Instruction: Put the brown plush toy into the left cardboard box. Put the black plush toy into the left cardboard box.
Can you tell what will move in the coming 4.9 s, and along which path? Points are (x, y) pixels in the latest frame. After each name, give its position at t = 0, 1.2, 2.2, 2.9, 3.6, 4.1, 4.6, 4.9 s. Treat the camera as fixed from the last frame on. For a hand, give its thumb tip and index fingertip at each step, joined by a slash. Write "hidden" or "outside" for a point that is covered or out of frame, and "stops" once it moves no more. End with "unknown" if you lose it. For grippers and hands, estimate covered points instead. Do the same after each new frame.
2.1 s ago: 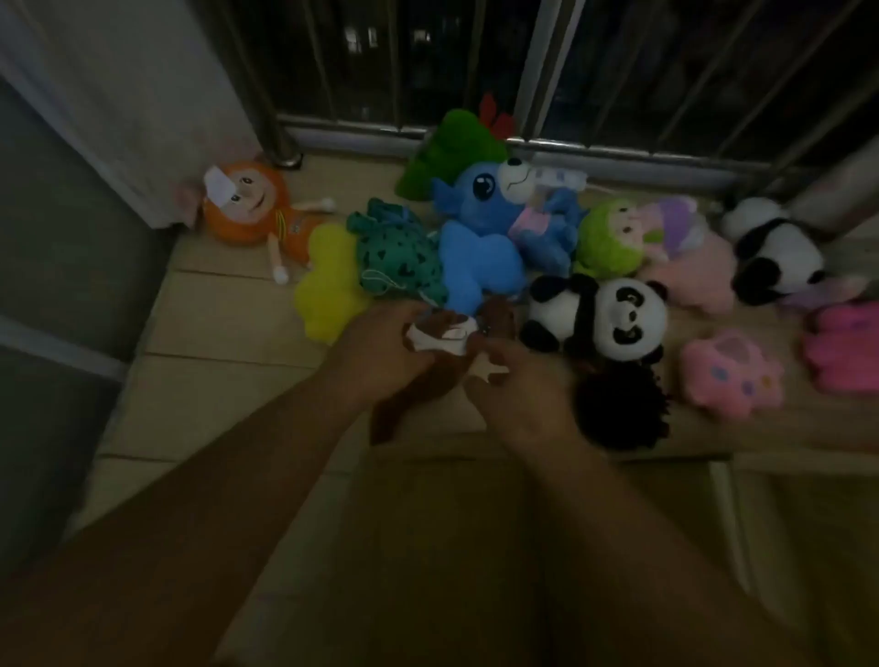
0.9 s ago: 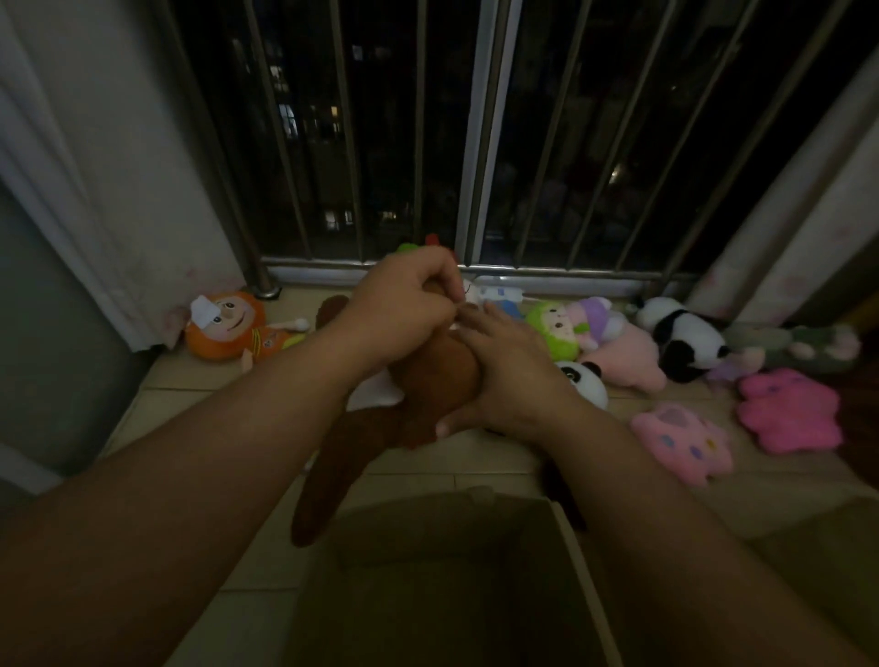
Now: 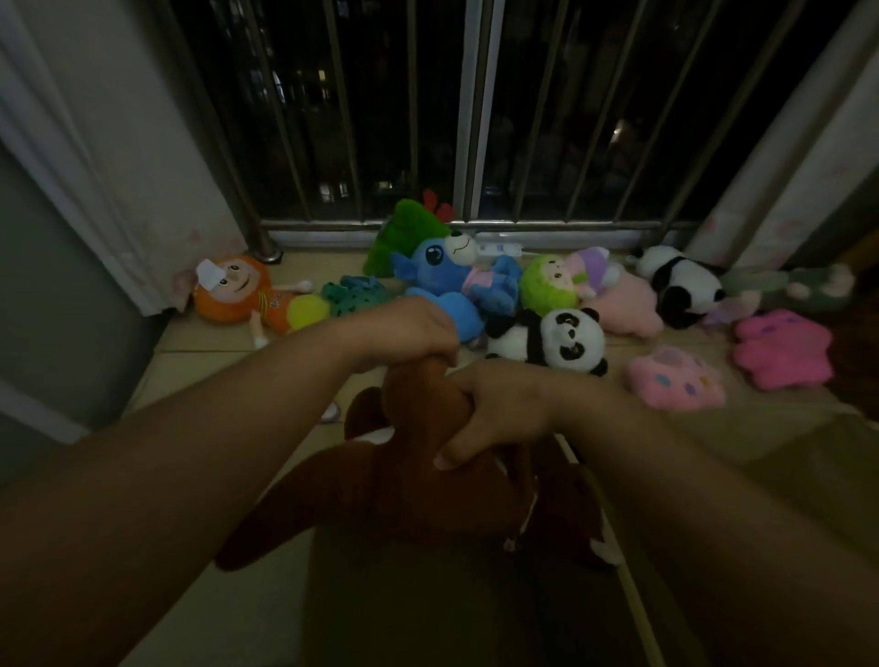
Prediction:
brown and white plush toy: (426, 474) (414, 536) stops
black shaggy plush toy: (573, 406) (573, 406) (592, 406) (559, 400) (582, 266) (515, 388) (455, 485) (455, 485)
left hand: (460, 355)/(456, 364) (478, 373)/(475, 376) (457, 409)/(449, 411) (485, 385)/(478, 382) (544, 342)/(554, 189) (498, 426)/(505, 390) (509, 402)/(516, 339) (486, 357)/(483, 294)
right hand: (432, 462)/(430, 424) (475, 482)/(466, 466) (554, 406)/(599, 385) (585, 397)/(583, 408) (628, 204)/(627, 207) (522, 319)/(514, 328) (520, 320)/(507, 313) (523, 317)/(521, 286)

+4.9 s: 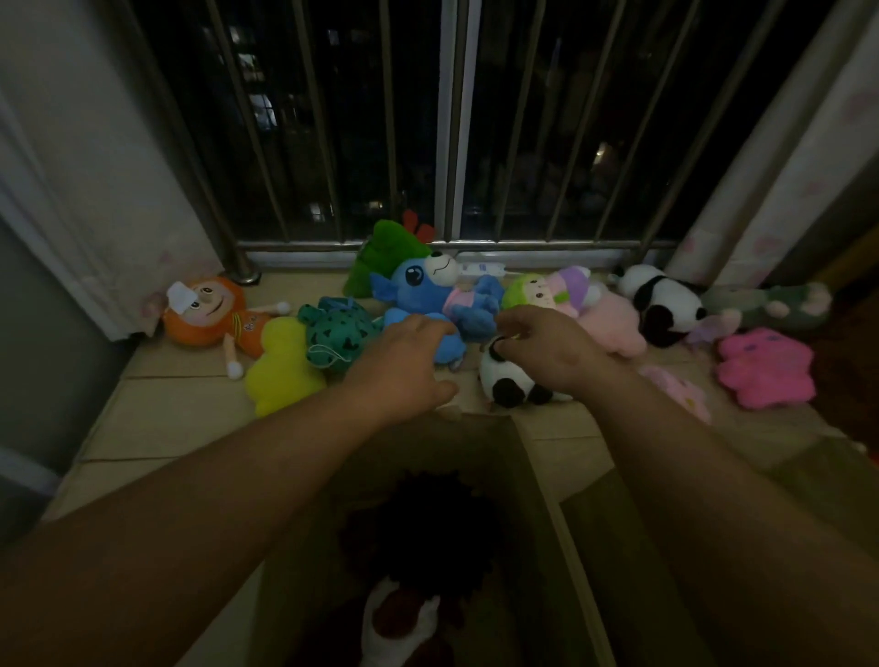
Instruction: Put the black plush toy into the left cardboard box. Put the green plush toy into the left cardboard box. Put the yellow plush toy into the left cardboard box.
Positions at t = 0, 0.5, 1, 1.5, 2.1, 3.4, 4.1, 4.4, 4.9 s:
green spotted plush toy: (338, 331) (353, 329) (344, 331) (347, 336) (418, 289) (433, 574) stops
left hand: (460, 384)/(456, 318) (366, 360)/(347, 315) (331, 353)/(306, 328) (331, 354)/(331, 351) (362, 295)/(356, 280) (409, 445)/(410, 429) (386, 361)/(386, 335) (337, 358)/(334, 336) (271, 381)/(265, 352)
right hand: (497, 342)/(496, 309) (420, 340)/(430, 300) (370, 346)/(381, 311) (368, 348)/(373, 315) (462, 251)/(481, 268) (464, 463)/(442, 441) (429, 361)/(426, 323) (380, 362)/(382, 321) (310, 368)/(316, 331)

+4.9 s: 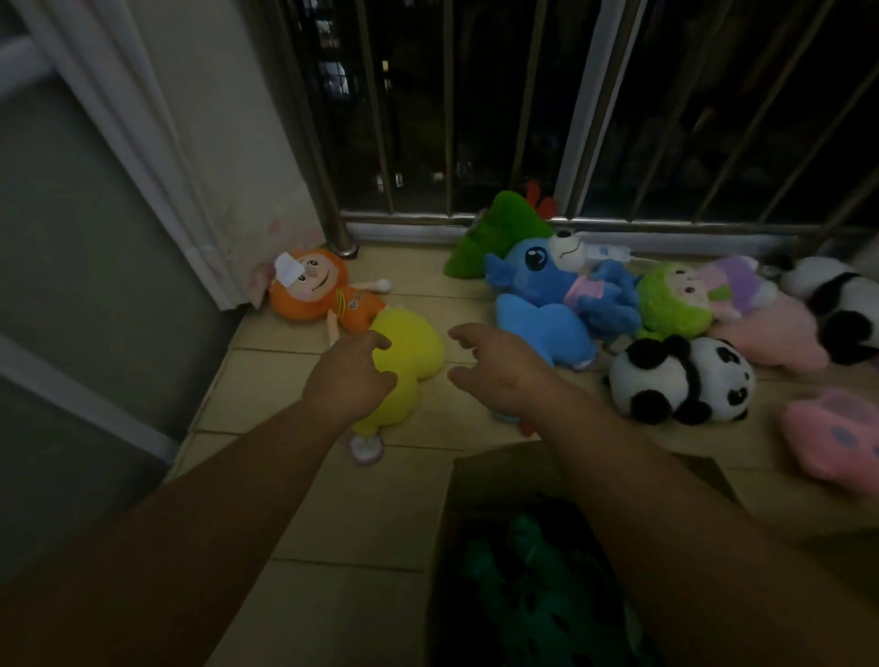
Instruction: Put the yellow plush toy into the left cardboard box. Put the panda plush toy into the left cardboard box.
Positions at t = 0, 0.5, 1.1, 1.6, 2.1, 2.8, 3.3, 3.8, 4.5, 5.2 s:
yellow plush toy: (398, 360) (384, 360) (393, 358) (456, 303) (617, 259) (669, 534) (629, 580) (624, 539) stops
left hand: (395, 375)/(386, 340) (378, 405)/(348, 351) (370, 394)/(356, 365) (395, 293)/(408, 282) (587, 134)/(591, 158) (565, 456)/(562, 440) (571, 537)/(555, 482) (601, 470)/(577, 442) outside unknown
right hand: (447, 368)/(451, 323) (394, 379)/(403, 335) (400, 388)/(408, 351) (454, 383)/(477, 282) (606, 267)/(622, 227) (688, 500)/(667, 429) (625, 538)/(601, 479) (714, 379)/(691, 362) unknown

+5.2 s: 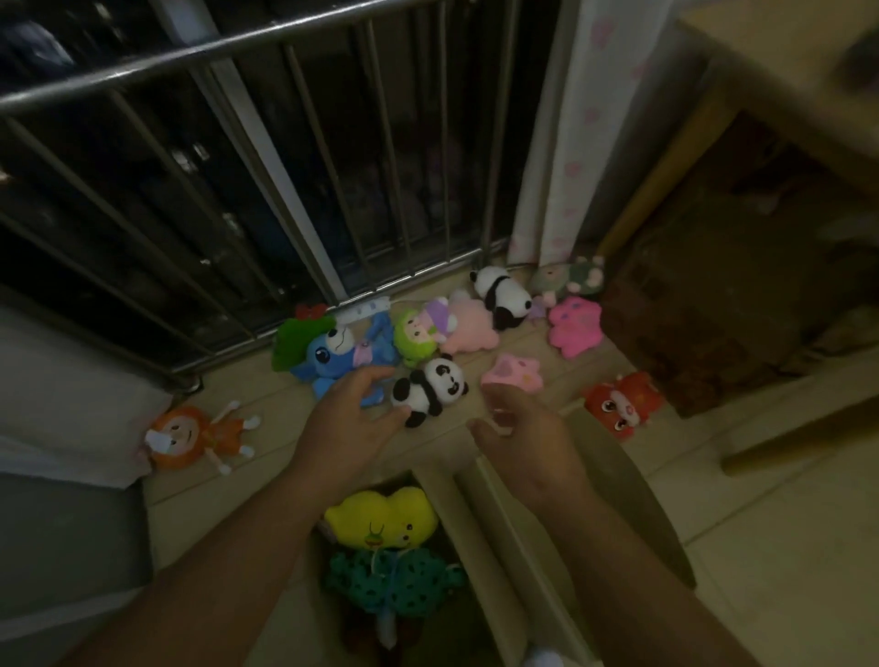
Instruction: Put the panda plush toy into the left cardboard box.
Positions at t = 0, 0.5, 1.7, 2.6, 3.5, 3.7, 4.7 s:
panda plush toy: (429, 389) (429, 389) (423, 377) (435, 374) outside outside outside
left hand: (405, 403)/(394, 368) (418, 363)/(407, 343) (413, 377)/(415, 370) (424, 386)/(410, 359) outside/(351, 644) outside/(353, 645) (342, 544)/(324, 505)
right hand: (473, 415)/(485, 377) (457, 382)/(467, 360) (417, 387)/(437, 376) (440, 397)/(454, 361) outside/(420, 637) outside/(418, 644) (388, 539)/(400, 495)

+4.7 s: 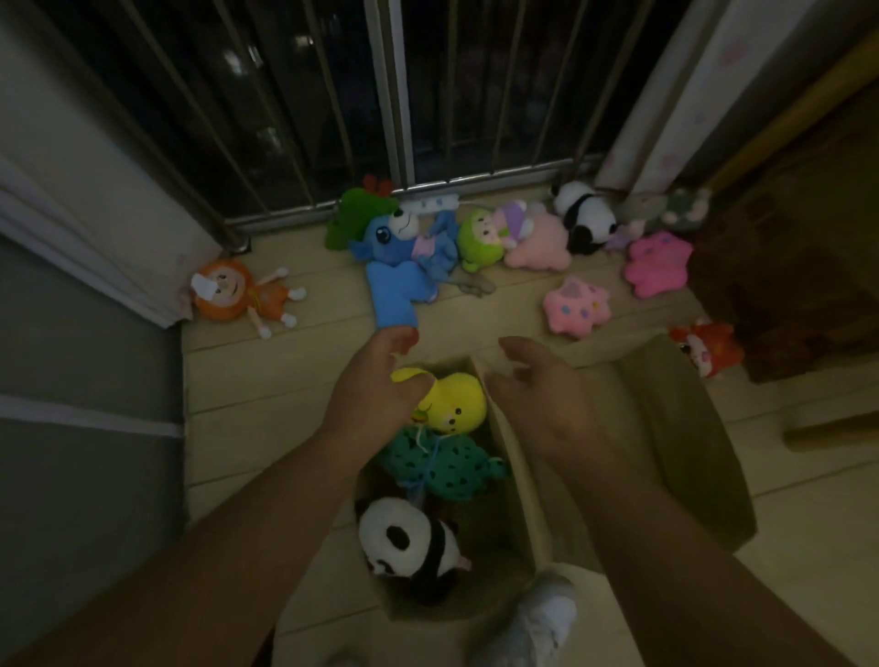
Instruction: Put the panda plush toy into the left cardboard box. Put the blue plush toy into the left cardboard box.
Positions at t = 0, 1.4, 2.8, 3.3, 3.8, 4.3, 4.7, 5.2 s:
plain blue plush toy: (398, 290) (400, 298) (448, 259) (450, 394) (471, 478) (475, 489) (470, 513) (469, 505)
left hand: (431, 369)/(415, 326) (390, 302)/(384, 279) (445, 265)/(429, 212) (449, 418)/(414, 351) (462, 538)/(431, 460) (469, 542)/(454, 490) (471, 518)/(456, 462) (463, 372)/(452, 307)
right hand: (489, 370)/(503, 334) (400, 307)/(414, 298) (445, 295)/(453, 255) (446, 455)/(454, 401) (457, 570)/(476, 499) (501, 576)/(505, 536) (522, 545)/(527, 498) (544, 389)/(555, 343)

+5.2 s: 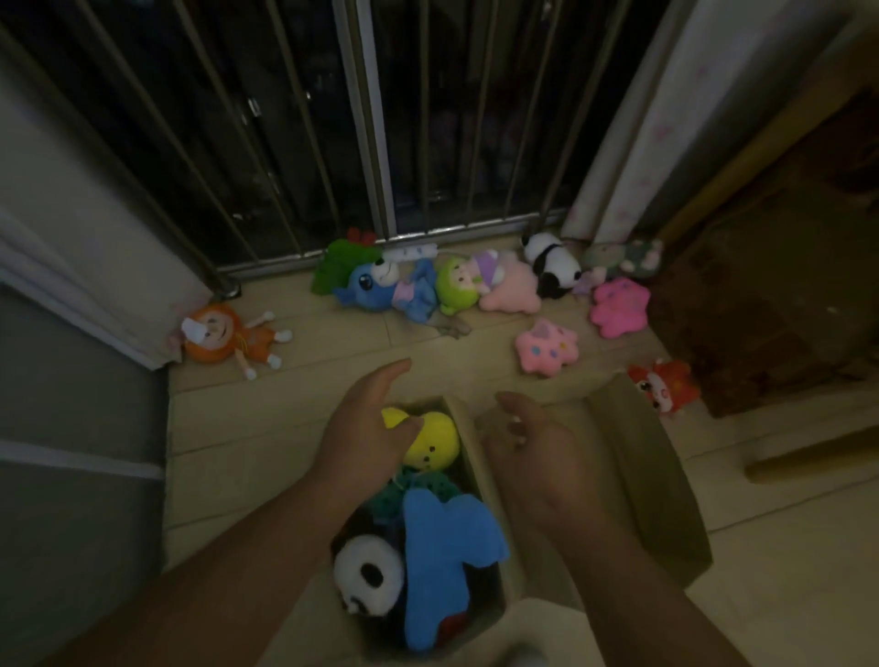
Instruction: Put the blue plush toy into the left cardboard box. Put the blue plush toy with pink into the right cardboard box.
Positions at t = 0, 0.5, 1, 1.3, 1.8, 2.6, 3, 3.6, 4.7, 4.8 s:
blue plush toy with pink shirt: (391, 287) (391, 287) (391, 287) (391, 287) (400, 289) (421, 247) (469, 207) (518, 330) (636, 422) (622, 422)
left hand: (419, 412)/(409, 356) (464, 280)/(448, 232) (425, 255)/(415, 221) (401, 270)/(392, 245) (393, 291)/(391, 258) (404, 246)/(395, 219) (451, 195)/(430, 169) (468, 275)/(461, 276) (639, 412)/(605, 369) (634, 407)/(609, 375)
right hand: (488, 426)/(499, 386) (508, 295)/(522, 267) (464, 263)/(482, 244) (420, 292)/(436, 272) (396, 316)/(408, 300) (428, 254)/(440, 255) (504, 272)/(500, 257) (511, 317)/(501, 327) (659, 415)/(665, 406) (662, 415)/(663, 412)

